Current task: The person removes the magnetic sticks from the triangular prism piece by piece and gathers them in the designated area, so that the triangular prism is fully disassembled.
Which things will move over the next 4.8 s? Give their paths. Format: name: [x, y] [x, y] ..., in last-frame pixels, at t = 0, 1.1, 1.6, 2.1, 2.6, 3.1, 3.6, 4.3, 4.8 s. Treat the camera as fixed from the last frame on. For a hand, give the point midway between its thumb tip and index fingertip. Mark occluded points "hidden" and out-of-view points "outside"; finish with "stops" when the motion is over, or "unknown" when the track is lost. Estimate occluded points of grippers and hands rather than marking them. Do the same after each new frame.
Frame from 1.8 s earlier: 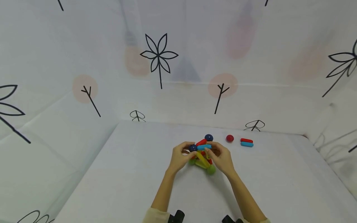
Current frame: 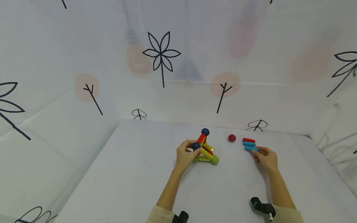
magnetic stick-and-ball structure: [204, 151] [204, 150] [204, 151] [204, 151] [204, 151] [201, 150] [197, 149] stops
long yellow magnetic stick: [209, 147] [208, 147] [208, 148] [208, 148] [211, 145] [215, 149] [215, 152] [216, 154] [239, 154]
dark blue magnetic ball: [205, 132] [205, 132] [205, 132] [205, 131] [205, 132] [207, 133] [205, 134] [207, 138] [207, 141]
short red magnetic stick: [205, 140] [205, 140] [205, 140] [205, 140] [205, 139] [206, 140] [204, 142] [205, 145] [205, 148]
left hand: [204, 146] [204, 146] [203, 146] [204, 145] [204, 146] [198, 142] [191, 142] [196, 152] [194, 153]
right hand: [261, 149] [261, 147] [219, 151] [214, 150] [218, 145] [224, 151] [223, 156] [227, 155] [252, 154]

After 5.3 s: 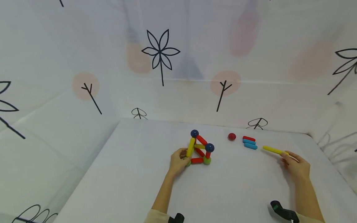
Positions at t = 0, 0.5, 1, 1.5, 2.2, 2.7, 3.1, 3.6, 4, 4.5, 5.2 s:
long yellow magnetic stick: [275, 151] [274, 146] [272, 145] [273, 145] [273, 141] stops
left hand: [195, 154] [194, 156] [195, 156] [196, 156] [196, 156] [197, 157] [196, 157] [195, 154] [206, 147] [211, 150] [213, 150]
right hand: [289, 153] [289, 147] [287, 147] [290, 149] [263, 146] [225, 146] [212, 148] stops

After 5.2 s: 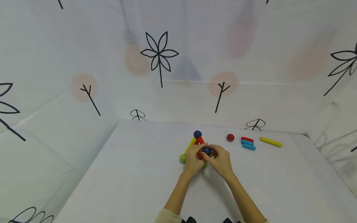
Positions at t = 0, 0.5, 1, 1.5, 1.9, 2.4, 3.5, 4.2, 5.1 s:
dark blue magnetic ball: [206, 151] [206, 151] [208, 150] [209, 151] [210, 151] [211, 152] [227, 150] [230, 146] [230, 145]
right hand: [210, 151] [208, 151] [210, 150] [212, 150] [213, 150] [215, 149] [232, 148] [236, 146] [237, 146]

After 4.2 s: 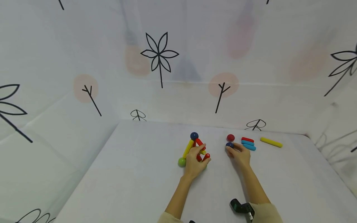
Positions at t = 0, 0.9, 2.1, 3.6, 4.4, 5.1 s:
short red magnetic stick: [206, 157] [207, 157] [206, 157] [206, 158] [205, 160] [205, 165]
left hand: [213, 152] [213, 152] [210, 152] [197, 140] [199, 137] [201, 139]
right hand: [236, 146] [238, 146] [239, 146] [216, 142] [205, 147] [209, 149]

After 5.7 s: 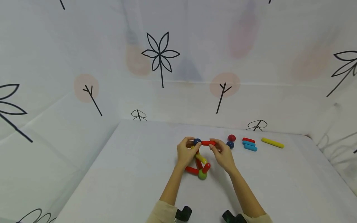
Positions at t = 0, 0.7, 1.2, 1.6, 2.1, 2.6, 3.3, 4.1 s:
short red magnetic stick: [209, 143] [214, 142] [225, 147] [244, 151] [254, 153] [252, 154] [251, 151] [250, 150]
right hand: [215, 143] [220, 142] [232, 147] [252, 151] [263, 154] [263, 154] [262, 152] [254, 153]

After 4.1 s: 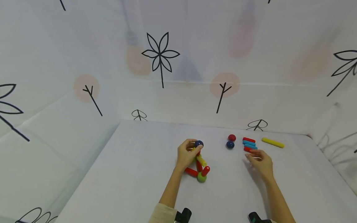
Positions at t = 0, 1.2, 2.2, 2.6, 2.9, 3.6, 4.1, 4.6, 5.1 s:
magnetic stick-and-ball structure: [198, 162] [195, 162] [196, 158] [195, 157] [195, 156] [194, 155] [194, 154] [193, 153] [191, 152]
short red magnetic stick: [206, 171] [204, 172] [210, 164] [213, 165] [215, 165] [216, 166] [215, 165] [217, 163] [226, 162]
left hand: [204, 144] [196, 162] [194, 163] [193, 163] [193, 163] [193, 163] [193, 163] [193, 163] [188, 159]
right hand: [255, 153] [207, 166] [214, 163] [218, 164] [220, 165] [223, 167] [222, 166] [223, 165] [232, 162]

